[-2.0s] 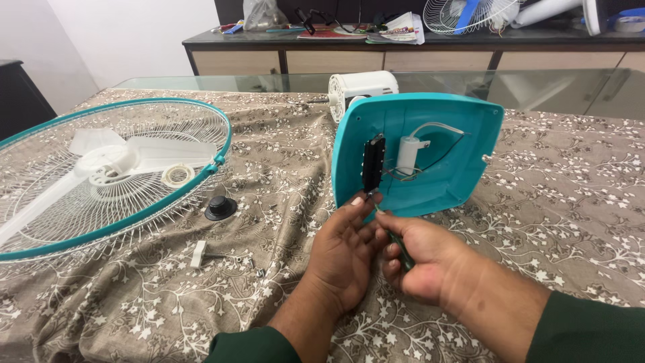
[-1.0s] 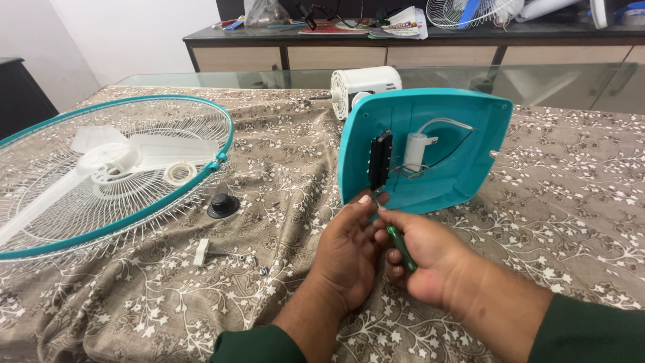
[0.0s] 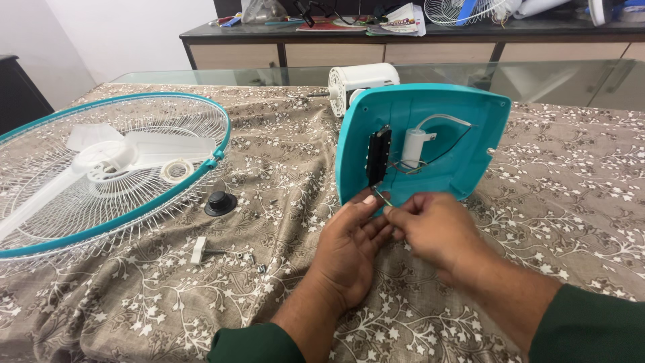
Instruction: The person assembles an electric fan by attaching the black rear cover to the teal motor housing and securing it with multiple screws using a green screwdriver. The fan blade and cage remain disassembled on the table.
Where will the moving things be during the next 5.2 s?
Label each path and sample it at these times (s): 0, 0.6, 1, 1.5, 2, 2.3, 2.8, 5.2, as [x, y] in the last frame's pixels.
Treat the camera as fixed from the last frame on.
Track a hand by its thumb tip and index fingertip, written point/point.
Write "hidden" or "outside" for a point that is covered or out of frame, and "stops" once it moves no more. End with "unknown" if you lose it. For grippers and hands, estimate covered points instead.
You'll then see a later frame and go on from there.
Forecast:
green screwdriver: [390, 206] [413, 228] [451, 237] [553, 227] [565, 232] [527, 244] [566, 188] [567, 196]
left hand: [367, 200]/[380, 193] [367, 198]/[377, 195] [380, 206]/[381, 198] [523, 268]/[462, 210] [547, 284]/[526, 272] [494, 251]/[481, 247] [330, 175]/[312, 181] [575, 290]/[531, 233]
right hand: [383, 205]/[388, 221] [394, 201]/[395, 218] [452, 235]/[427, 230] [588, 187]/[583, 221] [602, 192]/[575, 219] [537, 211]/[518, 237] [544, 211]/[558, 181] outside

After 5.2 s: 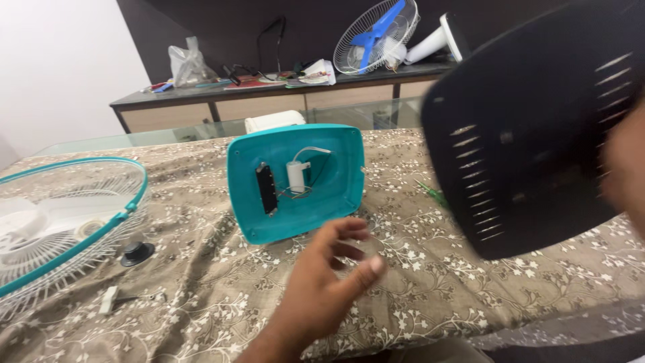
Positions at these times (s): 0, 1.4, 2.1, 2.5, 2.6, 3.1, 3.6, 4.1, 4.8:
black plastic cover: [539, 131] [380, 264] [319, 188] [308, 182] stops
teal fan housing with white motor: [297, 182] [297, 182] [297, 182] [297, 182] [297, 182] [297, 182] [276, 134] stops
left hand: [379, 259]/[361, 226] [282, 252]/[288, 232] [250, 223]/[241, 220] [242, 214]/[231, 217] [242, 214]/[231, 218] [244, 215]/[230, 222] [244, 211]/[218, 200] [264, 216]/[243, 200] [264, 223]/[240, 206]
right hand: [624, 80]/[598, 78] [444, 214]/[423, 226] [365, 184]/[366, 164] [347, 182]/[359, 160] [349, 183]/[363, 163] [348, 188]/[362, 167] [348, 188]/[362, 168] [350, 184]/[346, 187] [352, 184]/[345, 183]

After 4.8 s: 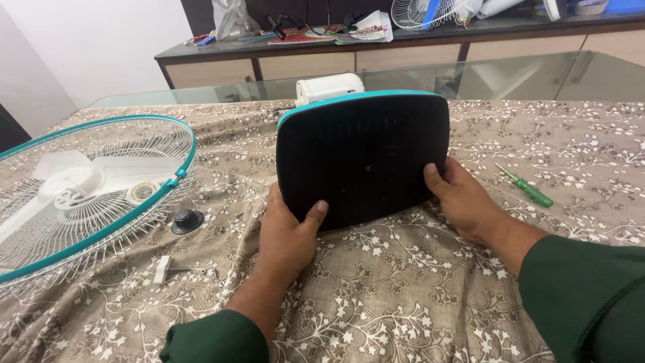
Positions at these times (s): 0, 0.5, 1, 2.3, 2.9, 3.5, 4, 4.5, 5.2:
left hand: [323, 205]/[296, 183] [325, 207]/[297, 184] [320, 171]/[284, 154] [330, 184]/[293, 150] [331, 214]/[298, 184] [324, 173]/[286, 151] [316, 111]/[306, 116] [321, 168]/[286, 141] [329, 217]/[295, 186]
right hand: [427, 164]/[414, 161] [421, 170]/[412, 167] [425, 153]/[425, 152] [411, 160]/[415, 143] [404, 200]/[411, 152] [405, 173]/[415, 144] [425, 98]/[417, 99] [411, 155]/[414, 147] [407, 191]/[419, 168]

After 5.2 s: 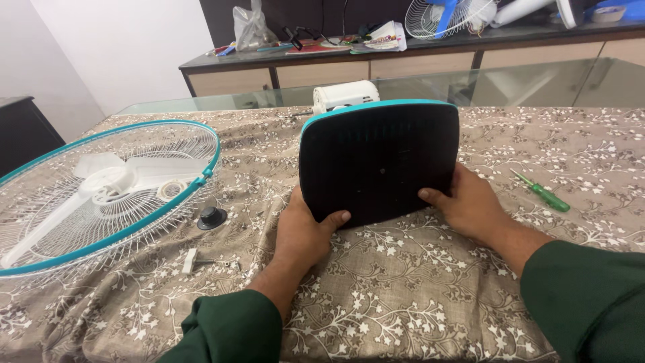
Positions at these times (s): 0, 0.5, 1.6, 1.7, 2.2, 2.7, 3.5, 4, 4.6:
left hand: [347, 216]/[315, 185] [276, 228]/[268, 209] [222, 257]/[225, 245] [221, 262]/[227, 248] [231, 266]/[232, 261] [231, 255]/[233, 245] [241, 258]/[240, 234] [247, 279]/[242, 272] [230, 235]/[235, 229]
right hand: [422, 193]/[434, 172] [464, 151]/[485, 145] [249, 281]/[240, 263] [249, 282]/[241, 266] [260, 255]/[262, 249] [267, 248]/[262, 235] [256, 264]/[256, 249] [262, 245]/[268, 247] [263, 245]/[269, 244]

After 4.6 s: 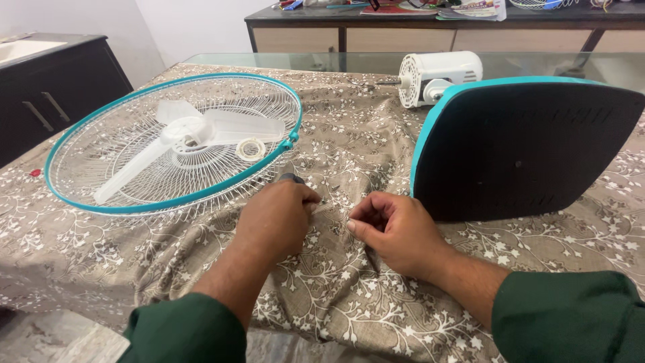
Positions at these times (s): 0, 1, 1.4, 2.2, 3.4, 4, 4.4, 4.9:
small silver screw: hidden hidden hidden hidden hidden hidden [386, 207] [542, 278]
left hand: [313, 208]/[317, 202] [307, 154]/[314, 162] [325, 189]/[324, 183] [323, 152]/[332, 159] [286, 175]/[285, 187] [316, 236]/[308, 227] [322, 209]/[322, 219] [558, 243]/[558, 242]
right hand: [351, 225]/[356, 224] [355, 215]/[358, 221] [354, 221]/[359, 226] [366, 232]/[374, 232] [357, 223]/[358, 220] [353, 230]/[359, 229] [377, 219]/[375, 215] [563, 246]/[525, 253]

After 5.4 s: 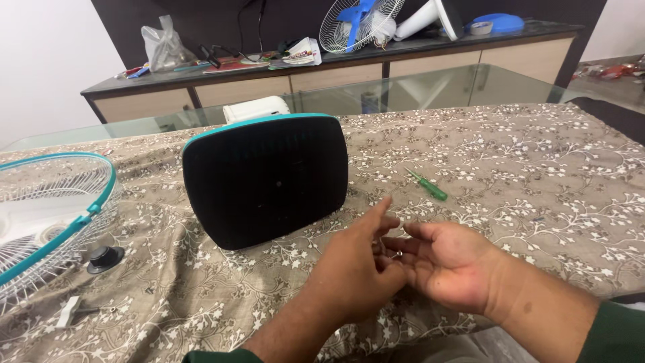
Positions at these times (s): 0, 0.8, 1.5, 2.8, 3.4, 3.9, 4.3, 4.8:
small silver screw: [356, 246] [427, 215] hidden hidden hidden [328, 125] [326, 121] hidden
left hand: [396, 270]/[383, 199] [214, 215]/[171, 197] [204, 222]/[190, 221] [203, 220]/[191, 220] [219, 159]/[174, 118] [221, 159]/[203, 130] stops
right hand: [411, 226]/[386, 233] [430, 186]/[416, 199] [463, 201]/[463, 189] [442, 206]/[446, 200] [360, 133]/[361, 131] [335, 125]/[334, 123] [330, 124]/[331, 119] [329, 126]/[332, 124]

